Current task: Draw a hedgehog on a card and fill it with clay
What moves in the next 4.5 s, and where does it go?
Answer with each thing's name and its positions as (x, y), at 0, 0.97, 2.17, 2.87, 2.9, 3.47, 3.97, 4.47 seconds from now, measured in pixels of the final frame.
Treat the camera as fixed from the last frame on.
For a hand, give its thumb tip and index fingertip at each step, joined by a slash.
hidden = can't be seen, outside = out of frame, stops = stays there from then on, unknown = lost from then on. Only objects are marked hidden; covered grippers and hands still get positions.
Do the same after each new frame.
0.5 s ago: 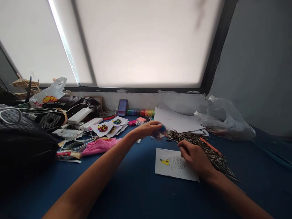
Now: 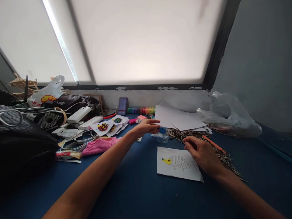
small plastic bag of yellow clay: hidden (160, 135) (172, 143) (173, 141) (173, 141) (176, 137) (176, 138) (176, 140)
left hand: (159, 125)/(160, 122) (168, 131)/(165, 134) (181, 143)/(178, 139) (178, 139)/(174, 141) (178, 139)/(175, 140) (182, 141)/(181, 135) (179, 132)/(179, 135) (181, 140)/(180, 136)
right hand: (184, 142)/(182, 144) (183, 140)/(188, 148) (178, 143)/(180, 150) (181, 142)/(177, 138) (181, 142)/(177, 137) (182, 141)/(180, 136) (181, 141)/(179, 135) (182, 143)/(179, 137)

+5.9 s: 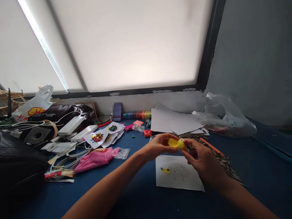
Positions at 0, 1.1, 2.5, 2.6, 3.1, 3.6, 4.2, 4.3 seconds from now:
small plastic bag of yellow clay: (175, 144) (174, 147) (176, 146) (176, 147) (174, 149) (176, 152) (170, 147) (168, 146)
lump of yellow clay: hidden hidden (182, 144) (183, 144) (182, 151) (183, 152) (187, 148) (190, 146)
left hand: (182, 152)/(181, 142) (179, 149)/(176, 146) (181, 145)/(181, 150) (180, 143)/(179, 145) (178, 154)/(177, 149) (185, 151)/(178, 152) (178, 147)/(177, 145) (177, 146)/(175, 145)
right hand: (183, 150)/(179, 143) (180, 153)/(176, 146) (181, 148)/(180, 143) (181, 148)/(181, 142) (179, 154)/(178, 152) (178, 154)/(175, 152) (182, 149)/(183, 150) (185, 146)/(185, 148)

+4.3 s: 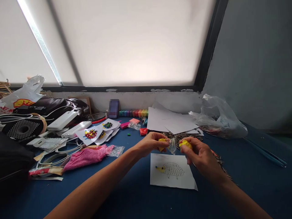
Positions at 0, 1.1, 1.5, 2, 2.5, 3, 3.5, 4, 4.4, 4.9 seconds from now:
small plastic bag of yellow clay: (165, 144) (144, 135) (139, 133) stops
lump of yellow clay: (185, 145) (179, 148) (176, 147) (172, 146) (173, 150) (175, 153) (176, 150) (180, 151) (176, 153) (182, 149)
left hand: (173, 145)/(171, 143) (142, 133)/(147, 134) (181, 146)/(182, 150) (176, 148)/(174, 149) (182, 157)/(178, 151) (181, 161)/(176, 161) (182, 157)/(179, 158) (179, 157)/(184, 154) (185, 158)/(178, 165) (185, 159)/(186, 162)
right hand: (180, 144)/(180, 147) (176, 145)/(172, 143) (174, 147)/(171, 145) (170, 149)/(169, 148) (176, 148)/(175, 152) (175, 149)/(176, 156) (175, 149)/(174, 150) (178, 146)/(179, 151) (175, 149)/(174, 150) (180, 145)/(181, 145)

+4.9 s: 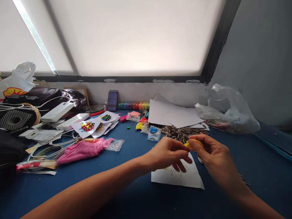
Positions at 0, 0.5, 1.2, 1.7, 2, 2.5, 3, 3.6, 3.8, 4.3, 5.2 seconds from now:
lump of yellow clay: (188, 144) (182, 143) (181, 145) (181, 145) (183, 144) (187, 146) (186, 145) (186, 146) (187, 144) (184, 147) (179, 143)
left hand: (192, 156)/(193, 159) (193, 149)/(188, 150) (189, 148)/(182, 151) (189, 152)/(183, 152) (188, 151)/(181, 149) (191, 152)/(185, 153) (190, 153)/(181, 151) (185, 147)/(182, 153) (182, 141)/(184, 145) (184, 141)/(188, 140) (186, 144)/(180, 140)
right hand: (188, 140)/(188, 141) (192, 139)/(189, 137) (185, 140)/(183, 144) (185, 141)/(180, 142) (185, 140)/(183, 145) (185, 141)/(184, 148) (181, 145)/(183, 155) (181, 145)/(182, 156) (185, 142)/(182, 147) (187, 147)/(179, 133) (182, 145)/(180, 147)

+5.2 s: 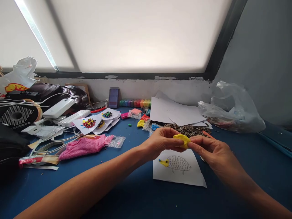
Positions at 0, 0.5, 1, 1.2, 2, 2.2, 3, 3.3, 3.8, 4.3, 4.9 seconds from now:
lump of yellow clay: (182, 141) (182, 141) (184, 145) (183, 145) (181, 142) (182, 145) (179, 143) (178, 145) (180, 143) (181, 147) (188, 144)
left hand: (190, 142)/(183, 138) (192, 145)/(184, 141) (197, 151)/(186, 140) (196, 154)/(188, 141) (190, 138)/(184, 146) (193, 142)/(186, 145) (191, 143)/(185, 144) (191, 144)/(183, 146) (190, 141)/(186, 144) (190, 150)/(183, 140) (188, 153)/(182, 148)
right hand: (186, 143)/(183, 145) (190, 138)/(183, 141) (191, 139)/(185, 141) (186, 141)/(186, 150) (186, 142)/(182, 148) (184, 145)/(180, 149) (188, 143)/(182, 139) (191, 146)/(179, 138) (189, 144)/(181, 134) (184, 143)/(179, 146) (184, 142)/(186, 150)

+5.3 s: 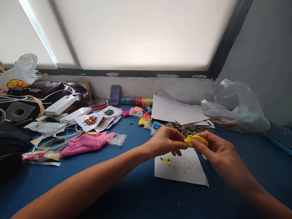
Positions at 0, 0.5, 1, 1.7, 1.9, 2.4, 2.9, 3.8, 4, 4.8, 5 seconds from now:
lump of yellow clay: (196, 142) (198, 141) (197, 142) (195, 145) (193, 145) (193, 145) (194, 145) (180, 160) stops
left hand: (192, 148)/(189, 145) (185, 146)/(194, 144) (193, 143)/(193, 140) (183, 145)/(201, 137) (181, 136)/(190, 129) (192, 153)/(187, 155) (195, 148)/(186, 154) (169, 147)/(173, 149) stops
right hand: (188, 139)/(190, 144) (191, 138)/(191, 142) (190, 138)/(191, 142) (189, 140)/(187, 143) (188, 140)/(184, 143) (186, 141)/(185, 148) (186, 141)/(184, 151) (177, 152)/(177, 161) (176, 152)/(177, 160) (178, 152)/(173, 157) (187, 152)/(175, 147)

